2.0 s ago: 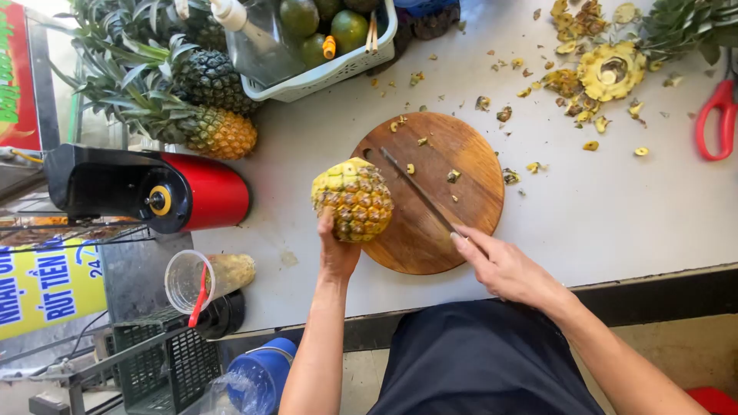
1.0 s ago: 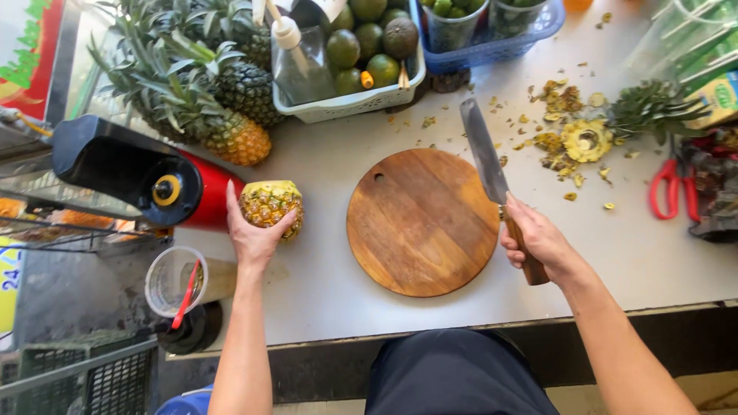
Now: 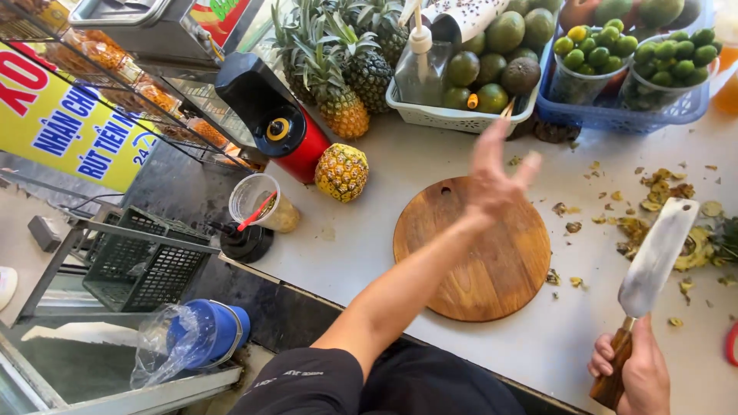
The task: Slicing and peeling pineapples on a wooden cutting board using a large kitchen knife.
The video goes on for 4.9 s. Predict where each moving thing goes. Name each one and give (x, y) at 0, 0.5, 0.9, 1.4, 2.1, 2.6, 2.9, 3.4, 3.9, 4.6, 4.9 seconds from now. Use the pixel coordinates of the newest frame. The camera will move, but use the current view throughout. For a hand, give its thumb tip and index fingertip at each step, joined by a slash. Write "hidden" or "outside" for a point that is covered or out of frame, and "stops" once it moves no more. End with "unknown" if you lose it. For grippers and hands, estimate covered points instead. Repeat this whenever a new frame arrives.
large kitchen knife with wooden handle: (649, 274) (630, 279) (630, 288) (614, 269) (624, 276) (586, 240) (584, 240) (551, 224) (546, 227) (529, 255) (528, 248)
green and orange pineapple: (344, 113) (362, 109) (373, 111) (411, 119) (497, 225) (470, 232) (480, 210) (488, 228) (488, 232) (483, 232) (481, 232)
left hand: (537, 157)/(503, 116) (386, 93)/(326, 94) (391, 104)/(340, 96) (435, 130)/(396, 85) (509, 264)/(517, 193) (494, 254)/(501, 213) (505, 237)/(510, 183) (499, 263)/(518, 201) (494, 261)/(507, 203) stops
right hand: (645, 315)/(619, 316) (627, 325)/(609, 311) (621, 329)/(606, 321) (601, 317)/(593, 319) (599, 327)/(596, 315) (563, 302)/(572, 284) (563, 303)/(570, 283) (546, 289)/(554, 272) (547, 285)/(552, 273) (531, 308)/(536, 294) (530, 304)/(535, 291)

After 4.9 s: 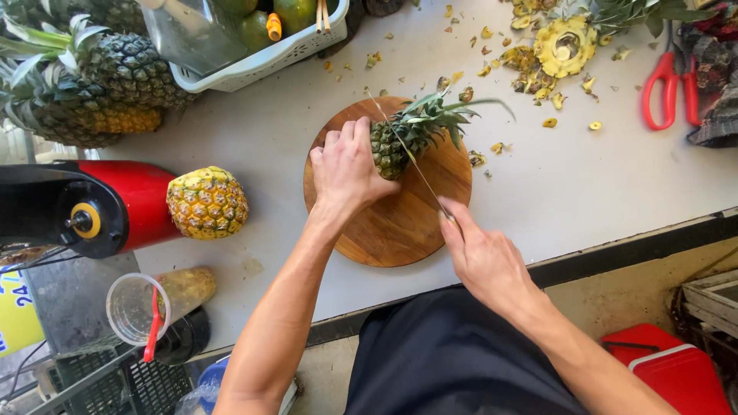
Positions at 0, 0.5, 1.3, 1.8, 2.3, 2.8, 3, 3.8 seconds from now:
large kitchen knife with wooden handle: (412, 159) (425, 181) (464, 115) (404, 159) (407, 163) (415, 180) (395, 145) (479, 118)
green and orange pineapple: (372, 153) (371, 155) (365, 151) (373, 160) (373, 162) (372, 165) (371, 163) (363, 166)
left hand: (389, 188)/(365, 123) (392, 186)/(365, 122) (393, 189)/(346, 106) (398, 190)/(364, 125) (393, 191)/(367, 129) (390, 192)/(367, 128) (387, 194)/(364, 131) (361, 197)/(373, 142)
right hand: (445, 219)/(445, 195) (450, 235)/(449, 211) (483, 196)/(485, 167) (442, 217)/(443, 190) (443, 223)/(442, 195) (451, 236)/(445, 203) (431, 203)/(430, 179) (500, 183)/(498, 171)

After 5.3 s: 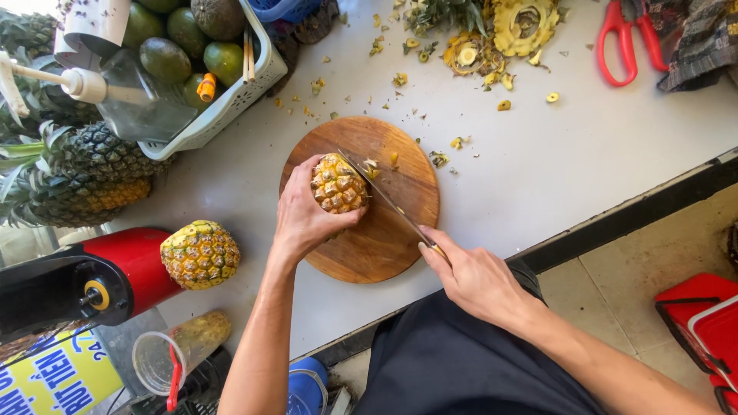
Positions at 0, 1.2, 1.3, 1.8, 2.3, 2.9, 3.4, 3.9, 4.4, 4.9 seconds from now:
large kitchen knife with wooden handle: (387, 201) (369, 176) (371, 181) (368, 181) (369, 185) (334, 160) (385, 167) (364, 168) (373, 166) (374, 171)
green and orange pineapple: (337, 186) (335, 180) (336, 179) (330, 181) (322, 190) (314, 192) (293, 196) (337, 174) (351, 176) (342, 184)
left hand: (358, 207)/(320, 153) (364, 195)/(312, 149) (365, 192)/(310, 149) (354, 191)/(305, 152) (343, 187)/(304, 151) (326, 188)/(304, 153) (268, 194)/(251, 162) (372, 186)/(312, 146) (386, 185)/(320, 147) (366, 190)/(318, 149)
right hand: (423, 244)/(421, 218) (417, 228)/(416, 197) (417, 236)/(415, 204) (413, 232)/(409, 202) (413, 234)/(409, 202) (379, 205)/(375, 180) (419, 212)/(417, 197) (410, 224)/(411, 192) (419, 223)/(419, 190) (420, 224)/(416, 191)

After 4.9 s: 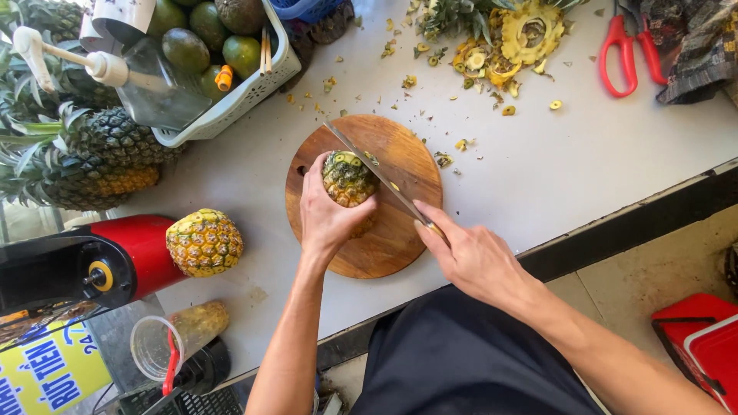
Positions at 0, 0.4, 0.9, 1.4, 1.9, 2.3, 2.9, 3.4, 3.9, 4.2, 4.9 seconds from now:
large kitchen knife with wooden handle: (381, 176) (383, 191) (362, 171) (426, 127) (386, 176) (395, 190) (375, 174) (388, 186) (359, 177) (422, 149) (362, 182)
green and orange pineapple: (348, 188) (336, 195) (330, 194) (292, 194) (352, 184) (355, 188) (348, 194) (344, 195) (326, 200) (297, 202) (340, 190)
left hand: (371, 195)/(326, 153) (357, 201)/(321, 159) (342, 198)/(327, 163) (303, 181)/(270, 149) (379, 190)/(332, 150) (380, 189)/(329, 153) (368, 193)/(331, 157) (353, 196)/(325, 157) (326, 202)/(306, 154) (289, 189)/(277, 164) (365, 186)/(317, 159)
right hand: (424, 230)/(420, 198) (423, 236)/(420, 207) (409, 227)/(404, 205) (462, 188)/(463, 172) (427, 230)/(427, 198) (436, 245)/(435, 209) (415, 227)/(415, 195) (423, 235)/(418, 207) (397, 220)/(393, 207) (448, 207)/(449, 190) (408, 236)/(408, 201)

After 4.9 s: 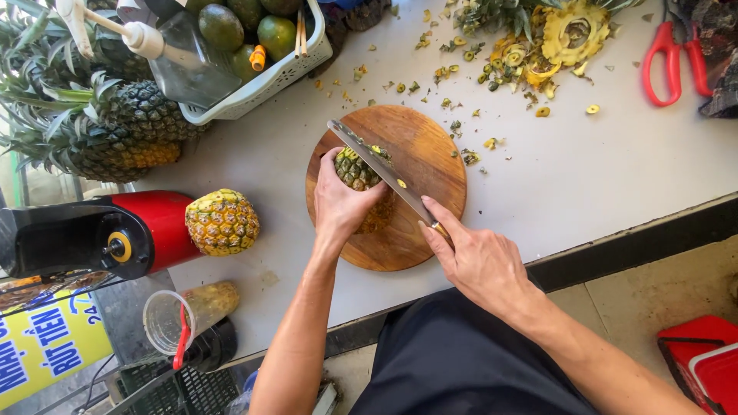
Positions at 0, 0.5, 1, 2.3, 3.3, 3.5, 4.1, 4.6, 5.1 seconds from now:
large kitchen knife with wooden handle: (386, 175) (397, 187) (371, 160) (406, 166) (383, 160) (396, 177) (379, 164) (401, 165) (389, 174)
green and orange pineapple: (361, 182) (356, 191) (350, 196) (358, 180) (358, 180) (354, 182) (348, 187) (342, 183) (359, 171)
left hand: (387, 180)/(340, 149) (378, 186)/(334, 154) (367, 200)/(334, 158) (384, 174)/(330, 145) (384, 179)/(337, 142) (380, 180)/(338, 145) (362, 186)/(331, 141) (366, 187)/(315, 146) (391, 188)/(338, 138)
right hand: (429, 234)/(430, 198) (431, 238)/(433, 200) (413, 215)/(410, 190) (445, 220)/(444, 194) (424, 217)/(426, 186) (433, 226)/(433, 194) (420, 209)/(415, 187) (444, 218)/(443, 192) (430, 230)/(431, 198)

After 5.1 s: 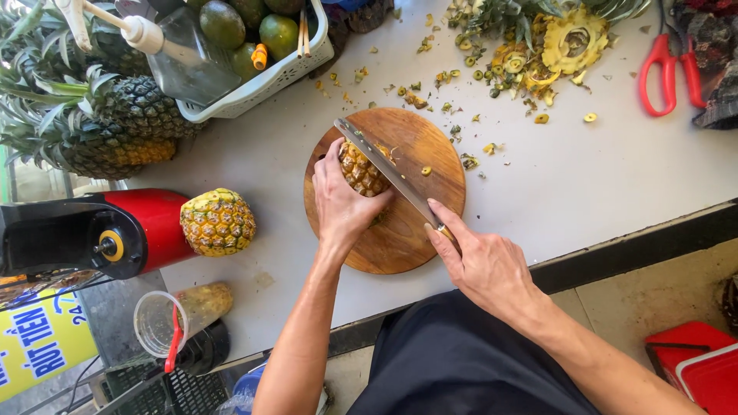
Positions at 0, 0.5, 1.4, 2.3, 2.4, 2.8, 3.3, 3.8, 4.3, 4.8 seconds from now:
large kitchen knife with wooden handle: (393, 176) (401, 183) (370, 171) (395, 185) (436, 140) (394, 169) (386, 162) (407, 180) (406, 192) (389, 168)
green and orange pineapple: (362, 173) (361, 182) (343, 186) (312, 184) (297, 183) (365, 177) (367, 178) (362, 181) (355, 186) (352, 187)
left hand: (394, 190)/(341, 139) (382, 196)/(338, 144) (364, 195)/(327, 146) (296, 194)/(270, 146) (281, 185)/(266, 150) (395, 184)/(340, 139) (395, 182)/(340, 143) (385, 188)/(341, 144) (369, 192)/(335, 147) (361, 198)/(334, 151)
right hand: (435, 234)/(436, 201) (438, 239)/(440, 202) (412, 224)/(413, 191) (434, 221)/(430, 213) (466, 198)/(462, 194) (433, 230)/(435, 198) (424, 219)/(427, 183) (445, 240)/(447, 204) (448, 252)/(447, 214) (429, 224)/(423, 196)

